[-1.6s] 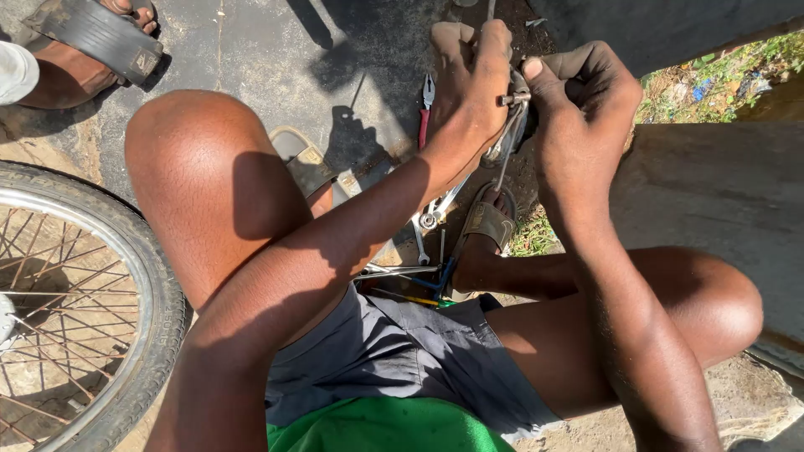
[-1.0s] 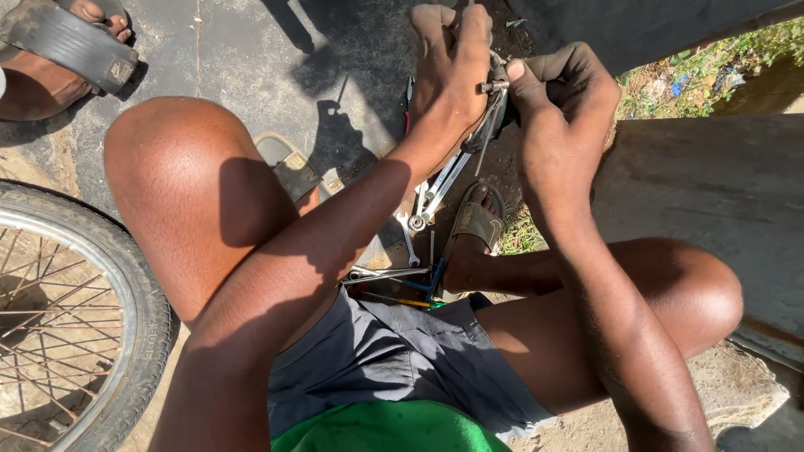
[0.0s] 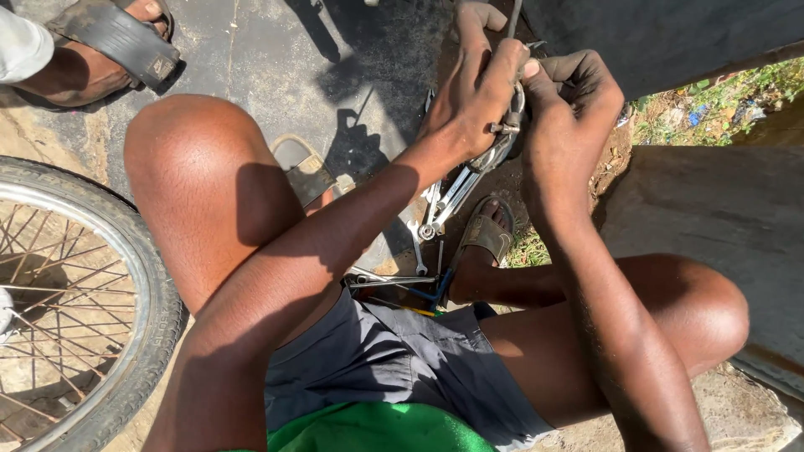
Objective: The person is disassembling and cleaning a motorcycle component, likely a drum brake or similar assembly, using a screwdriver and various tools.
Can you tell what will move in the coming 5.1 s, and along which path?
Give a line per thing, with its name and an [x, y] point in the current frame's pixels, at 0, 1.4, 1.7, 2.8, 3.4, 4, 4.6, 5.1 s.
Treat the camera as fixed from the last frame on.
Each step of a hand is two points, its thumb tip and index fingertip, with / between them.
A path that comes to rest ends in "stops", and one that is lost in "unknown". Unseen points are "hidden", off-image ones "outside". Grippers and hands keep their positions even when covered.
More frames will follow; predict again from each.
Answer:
round drum brake plate with shoes and cable: [509, 126] [463, 91] [516, 130] [477, 102] [475, 114] [474, 127] [459, 120] [449, 129]
dark folded piece of sandpaper: [530, 88] [496, 95] [498, 105] [505, 139] [498, 154] [498, 123] [587, 116] [494, 128]
left hand: [523, 52]/[498, 26] [483, 44]/[470, 40] [525, 66]/[493, 18] [474, 24]/[487, 32] [476, 27]/[496, 70] [472, 50]/[479, 76] [475, 37]/[499, 81] [473, 44]/[480, 78]
right hand: [533, 60]/[535, 86] [510, 56]/[512, 74] [546, 51]/[541, 65] [513, 105]/[527, 126] [515, 123]/[554, 100] [510, 91]/[536, 76] [613, 75]/[649, 56] [499, 115]/[524, 80]

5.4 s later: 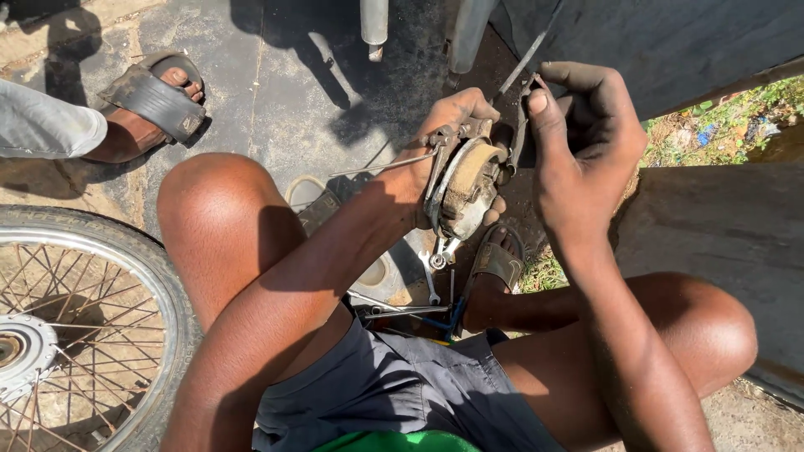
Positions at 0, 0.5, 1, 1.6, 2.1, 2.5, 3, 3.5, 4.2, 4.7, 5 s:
round drum brake plate with shoes and cable: [466, 185] [462, 184] [473, 204] [475, 215] [469, 228] [464, 245] [468, 225] [463, 215] [467, 203] [471, 190] [482, 187]
dark folded piece of sandpaper: [524, 126] [544, 139] [616, 164] [599, 172] [593, 178] [595, 182] [598, 171] [607, 164] [490, 180] [503, 161] [513, 150]
left hand: [490, 113]/[509, 150] [480, 96]/[492, 147] [505, 112]/[515, 163] [513, 130]/[522, 174] [522, 152]/[520, 204] [532, 182]/[532, 227] [519, 142]/[518, 195] [509, 126]/[507, 182] [513, 115]/[501, 143] [492, 107]/[492, 127] [485, 106]/[483, 131]
right hand: [537, 91]/[548, 87] [549, 105]/[574, 96] [637, 159]/[660, 135] [609, 130]/[630, 123] [610, 137]/[628, 122] [610, 143]/[628, 137] [617, 144]/[629, 128] [636, 161]/[645, 141] [497, 165]/[512, 166] [497, 167]/[511, 158] [512, 161]/[521, 147]

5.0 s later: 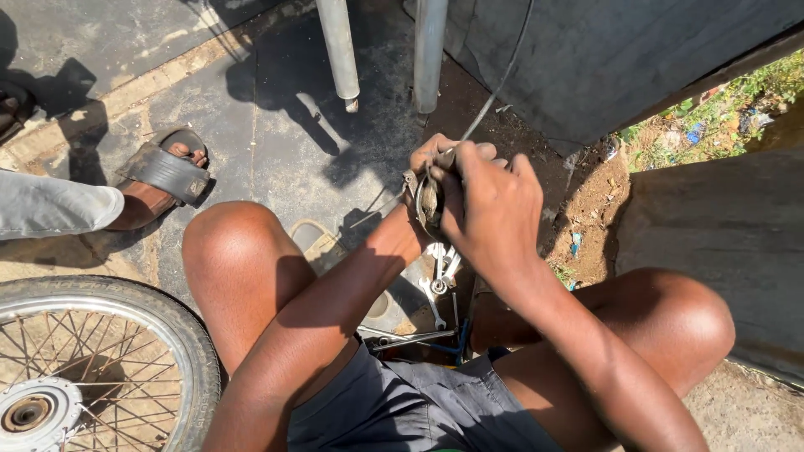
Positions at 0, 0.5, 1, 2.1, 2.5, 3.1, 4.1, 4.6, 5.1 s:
round drum brake plate with shoes and cable: [431, 201] [374, 182] [406, 180] [416, 167] [429, 163] [424, 160] [441, 165] [445, 175] [422, 153]
dark folded piece of sandpaper: [445, 166] [373, 156] [411, 155] [412, 183] [449, 135] [426, 149] [445, 131] [448, 131] [419, 124]
left hand: [422, 129]/[423, 151] [409, 130]/[418, 155] [427, 134]/[430, 157] [432, 118]/[431, 144] [439, 123]/[428, 144] [448, 104]/[451, 121] [447, 104]/[447, 123] [442, 110]/[439, 136] [417, 106]/[421, 132]
right hand: [447, 174]/[450, 162] [391, 167]/[381, 148] [422, 161]/[422, 160] [418, 199]/[406, 175] [454, 153]/[460, 146] [436, 169]/[432, 150] [443, 118]/[447, 125] [456, 134]/[462, 129] [436, 134]/[417, 97]

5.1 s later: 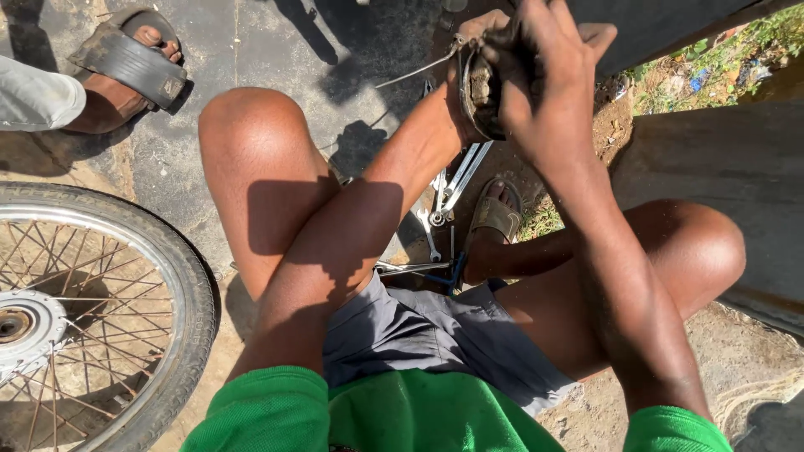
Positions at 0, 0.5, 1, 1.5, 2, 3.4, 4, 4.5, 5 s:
round drum brake plate with shoes and cable: [484, 90] [516, 79] [518, 103] [485, 85] [507, 141] [513, 165] [500, 173] [508, 154] [501, 159]
dark folded piece of sandpaper: [505, 44] [552, 30] [564, 36] [533, 26] [612, 114] [546, 145] [526, 125] [559, 69] [535, 98]
left hand: [486, 35]/[488, 66] [482, 48]/[488, 69] [516, 35]/[524, 49] [519, 33]/[530, 50] [506, 62]/[573, 55] [541, 101]/[552, 84] [511, 85]/[545, 112] [505, 72]/[523, 110] [506, 70]/[524, 86]
right hand: [520, 60]/[512, 7] [553, 30]/[550, 23] [563, 44]/[567, 29] [525, 35]/[535, 19] [636, 76]/[629, 97] [570, 122]/[564, 126] [516, 135]/[530, 129] [545, 81]/[568, 97] [522, 119]/[535, 120]

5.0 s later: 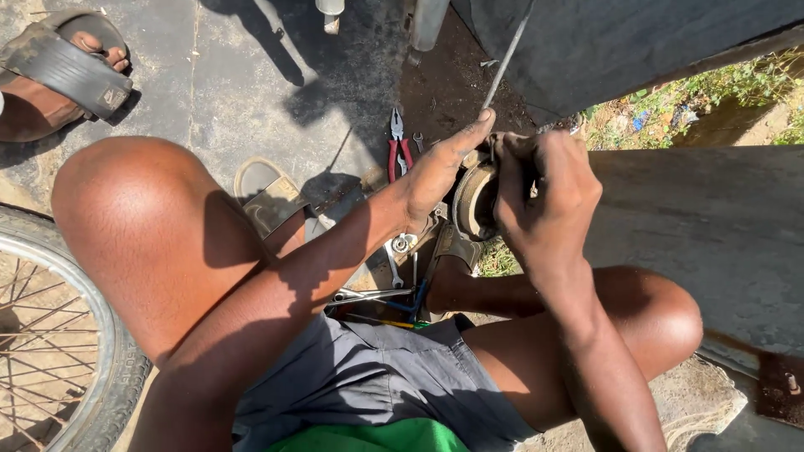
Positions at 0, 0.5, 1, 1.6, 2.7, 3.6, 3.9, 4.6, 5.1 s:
round drum brake plate with shoes and cable: [477, 198] [480, 190] [487, 186] [521, 269] [485, 183] [464, 171] [463, 168] [472, 154] [470, 170]
dark folded piece of sandpaper: [515, 151] [521, 145] [529, 145] [731, 195] [555, 191] [529, 155] [522, 147] [503, 162] [503, 167]
left hand: [484, 116]/[499, 124] [489, 114]/[525, 147] [489, 115]/[528, 150] [525, 173]/[550, 212] [481, 131]/[530, 112] [450, 114]/[502, 103] [452, 121]/[497, 101] [461, 109]/[501, 97] [465, 123]/[499, 120]
right hand: [501, 169]/[516, 173] [515, 153]/[533, 165] [513, 179]/[530, 168] [781, 163]/[784, 168] [571, 188]/[583, 192] [511, 161]/[528, 183] [509, 153]/[523, 169] [512, 148]/[523, 162] [503, 148]/[514, 164]

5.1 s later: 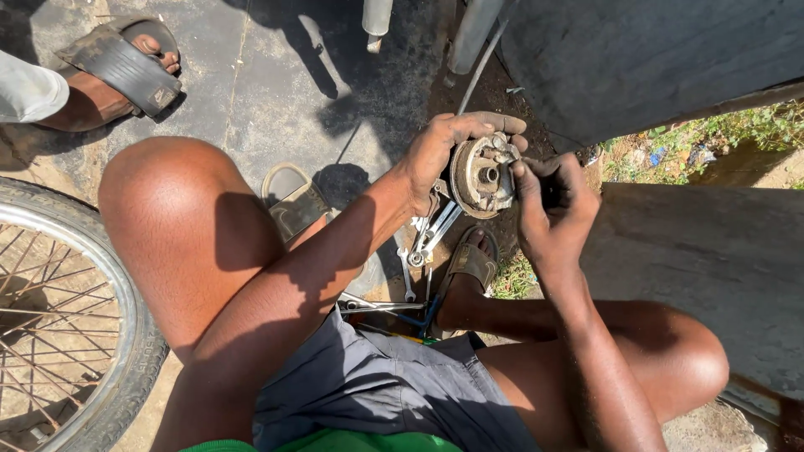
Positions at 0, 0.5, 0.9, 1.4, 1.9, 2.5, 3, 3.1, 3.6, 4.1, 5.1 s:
round drum brake plate with shoes and cable: [485, 175] [478, 166] [483, 171] [480, 169] [478, 164] [469, 165] [460, 152] [482, 171] [473, 150] [467, 163] [471, 173]
dark folded piece of sandpaper: [520, 173] [548, 159] [514, 164] [534, 161] [532, 164] [502, 189] [492, 169] [530, 165] [501, 172] [503, 152] [502, 185]
left hand: [484, 126]/[518, 126] [473, 116]/[521, 112] [488, 117]/[523, 118] [479, 118]/[519, 124] [473, 115]/[513, 120] [466, 118]/[500, 120] [451, 107]/[488, 91] [476, 125]/[509, 113] [465, 103]/[499, 96] [466, 114]/[505, 107] [472, 121]/[504, 118]
right hand: [522, 154]/[532, 171] [545, 161]/[549, 171] [518, 161]/[530, 176] [516, 167]/[523, 183] [520, 163]/[528, 176] [506, 182]/[515, 193] [511, 163]/[519, 176] [522, 159]/[525, 172] [498, 170]/[507, 183] [503, 165]/[511, 174] [524, 167]/[533, 179]

